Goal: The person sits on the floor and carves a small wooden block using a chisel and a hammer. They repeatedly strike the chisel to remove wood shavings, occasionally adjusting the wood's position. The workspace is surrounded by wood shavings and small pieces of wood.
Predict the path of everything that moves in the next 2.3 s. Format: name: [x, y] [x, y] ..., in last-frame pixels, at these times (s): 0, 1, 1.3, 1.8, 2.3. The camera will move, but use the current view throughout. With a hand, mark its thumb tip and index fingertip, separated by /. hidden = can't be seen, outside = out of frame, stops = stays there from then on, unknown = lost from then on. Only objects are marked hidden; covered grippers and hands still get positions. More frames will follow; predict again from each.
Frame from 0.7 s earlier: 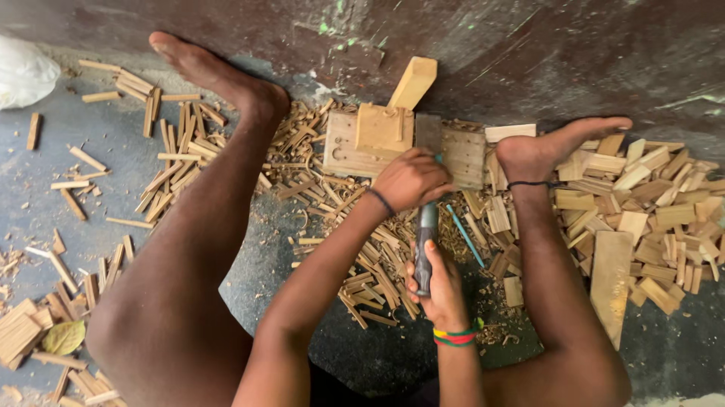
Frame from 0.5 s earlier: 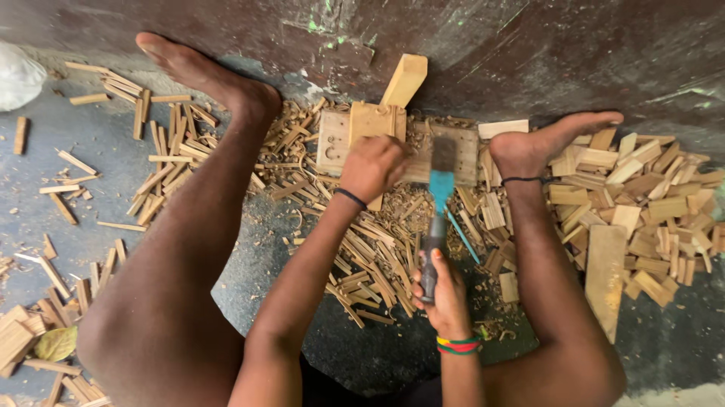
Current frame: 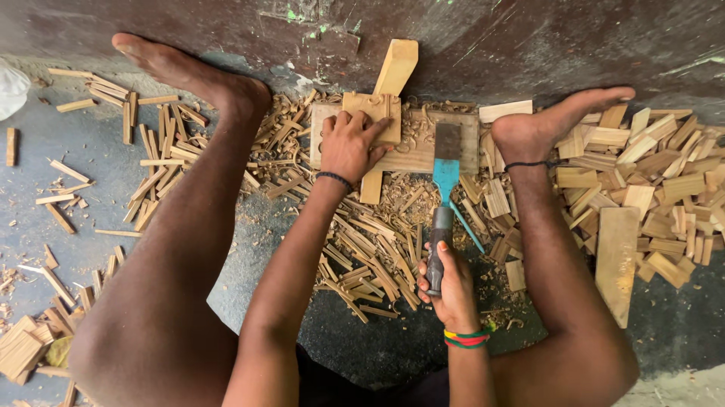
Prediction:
wide chisel with blue neck and dark handle: [444, 207] [430, 212] [422, 216] [416, 214] [410, 197]
left hand: [390, 147]/[388, 119] [447, 173]/[438, 119] [461, 201]/[455, 178] [446, 192]/[435, 187] [440, 175]/[426, 174]
right hand: [444, 244]/[429, 247] [436, 254]/[421, 255] [433, 259]/[415, 260] [427, 255]/[411, 262] [419, 239]/[403, 250]

